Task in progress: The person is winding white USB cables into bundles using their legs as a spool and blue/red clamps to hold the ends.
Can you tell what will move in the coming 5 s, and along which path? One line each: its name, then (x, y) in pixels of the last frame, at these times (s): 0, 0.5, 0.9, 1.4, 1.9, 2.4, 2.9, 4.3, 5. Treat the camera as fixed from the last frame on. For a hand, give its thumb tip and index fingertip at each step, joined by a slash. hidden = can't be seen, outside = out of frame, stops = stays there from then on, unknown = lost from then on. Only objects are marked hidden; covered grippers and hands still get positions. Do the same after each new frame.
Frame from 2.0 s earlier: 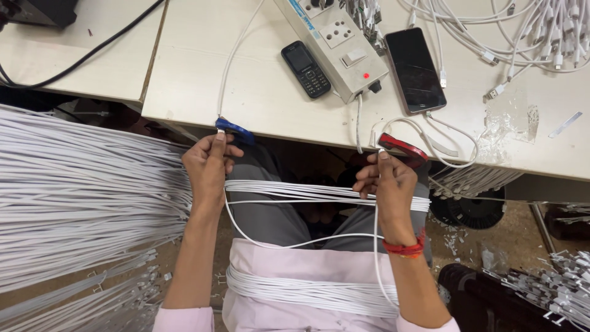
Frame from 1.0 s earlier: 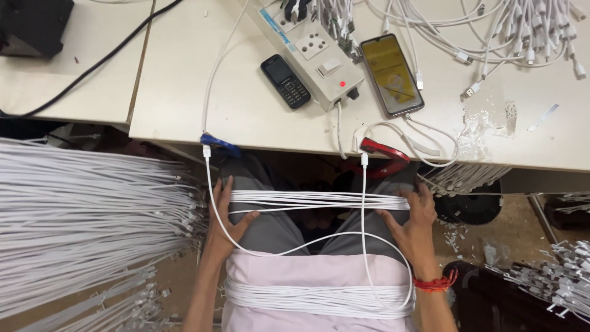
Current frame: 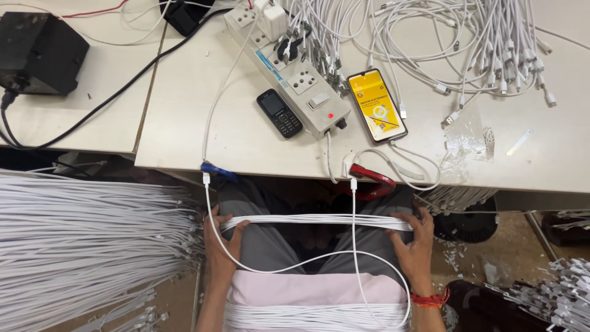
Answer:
white USB cable: (327, 254) (327, 254) (327, 254) (327, 254) (328, 252) (325, 248) (313, 228) (326, 227) hidden
left hand: (247, 223)/(227, 218) (240, 223)/(224, 216) (229, 227)/(221, 213) (206, 221)/(213, 212) (210, 188)/(222, 192) (167, 211)/(180, 213) (105, 273)/(107, 268) (279, 307)/(297, 311) (166, 300)/(174, 306)
right hand: (388, 232)/(395, 216) (388, 233)/(394, 217) (383, 235)/(392, 217) (377, 235)/(391, 215) (354, 193)/(344, 207) (481, 232)/(456, 238) (582, 258)/(578, 246) (322, 303)/(328, 294) (494, 263)/(487, 271)

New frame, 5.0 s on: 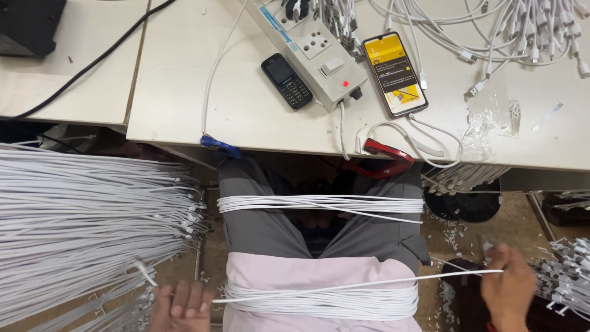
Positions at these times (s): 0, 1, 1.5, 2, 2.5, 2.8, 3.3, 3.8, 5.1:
white USB cable: (336, 287) (343, 273) (320, 299) (312, 298) (311, 298) (311, 298) (306, 302) (303, 300) (242, 300)
left hand: (161, 287)/(169, 294) (205, 206)/(219, 196) (213, 195)/(237, 188) (209, 165)/(213, 169) (209, 157)/(212, 161) (208, 154)/(209, 157) (208, 153)/(210, 156) (209, 153)/(211, 157) (220, 187)/(228, 180)
right hand: (499, 251)/(491, 258) (533, 228)/(527, 218) (379, 245)/(372, 239) (365, 242)/(361, 245) (358, 240)/(356, 245) (355, 240)/(354, 247) (369, 173)/(372, 187) (368, 167)/(369, 181) (410, 200)/(402, 197)

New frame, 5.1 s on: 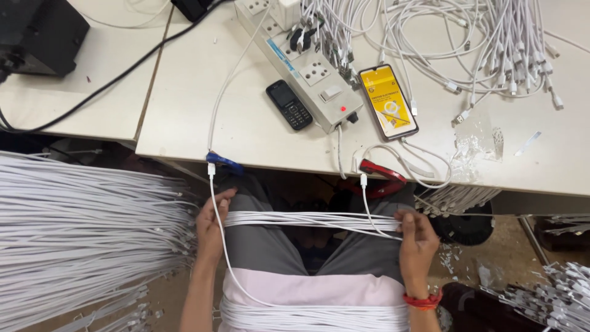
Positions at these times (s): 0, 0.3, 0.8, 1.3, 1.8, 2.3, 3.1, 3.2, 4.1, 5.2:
white USB cable: (309, 310) (309, 310) (309, 310) (309, 310) (309, 310) (309, 310) (309, 310) (309, 310) (246, 277) (310, 243)
left hand: (225, 202)/(232, 195) (233, 209)/(238, 202) (241, 213)/(243, 207) (238, 214)/(242, 210) (237, 217)/(238, 212) (242, 212)/(247, 209) (195, 203)/(231, 201) (195, 197)/(231, 196) (205, 174)/(224, 181) unknown
right hand: (406, 216)/(398, 214) (401, 214)/(396, 211) (397, 218)/(394, 215) (389, 222)/(380, 222) (383, 226)/(373, 225) (382, 225)/(374, 224) (375, 212)/(361, 208) (371, 203)/(356, 202) (365, 184)/(349, 195) (587, 211)/(549, 221)

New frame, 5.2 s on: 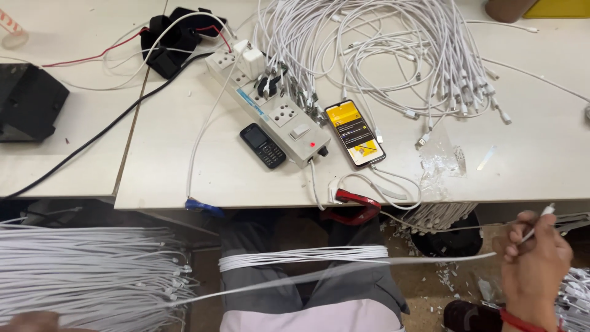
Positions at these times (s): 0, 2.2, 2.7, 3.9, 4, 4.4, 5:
white USB cable: hidden (330, 323) (336, 316) (321, 314) (322, 314) (322, 315) (317, 318)
right hand: (547, 220)/(516, 233) (499, 300)/(500, 288) (527, 264)/(515, 259) (350, 260)/(340, 257) (350, 260)/(340, 257) (350, 260)/(339, 257) (342, 223)/(338, 232)

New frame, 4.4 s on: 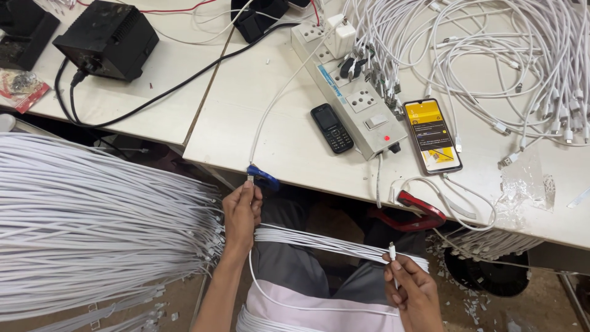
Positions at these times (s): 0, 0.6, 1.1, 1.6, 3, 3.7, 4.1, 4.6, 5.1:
left hand: (247, 182)/(258, 198) (249, 176)/(260, 190) (248, 177)/(261, 191) (249, 177)/(261, 194) (285, 243)/(282, 233) (272, 242)/(269, 237) (249, 236)/(256, 234) (243, 198)/(263, 201) (248, 203)/(259, 216)
right hand: (397, 264)/(385, 258) (401, 225)/(393, 234) (403, 215)/(393, 224) (401, 210)/(392, 220) (399, 267)/(410, 253) (408, 268)/(414, 256) (418, 258)/(421, 249) (409, 219)/(387, 224) (425, 255)/(405, 256)

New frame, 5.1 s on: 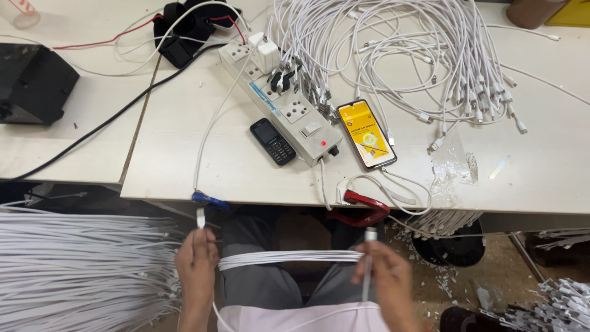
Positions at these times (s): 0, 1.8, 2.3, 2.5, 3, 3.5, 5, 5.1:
white USB cable: hidden hidden (350, 328) (351, 328) (322, 311) (311, 277) (306, 295) (307, 299)
right hand: (375, 246)/(359, 251) outside (373, 313)/(382, 301) (451, 283)/(459, 285) (507, 292)/(488, 283) (508, 263)/(511, 253) (342, 285)/(331, 285) (346, 277)/(333, 278)

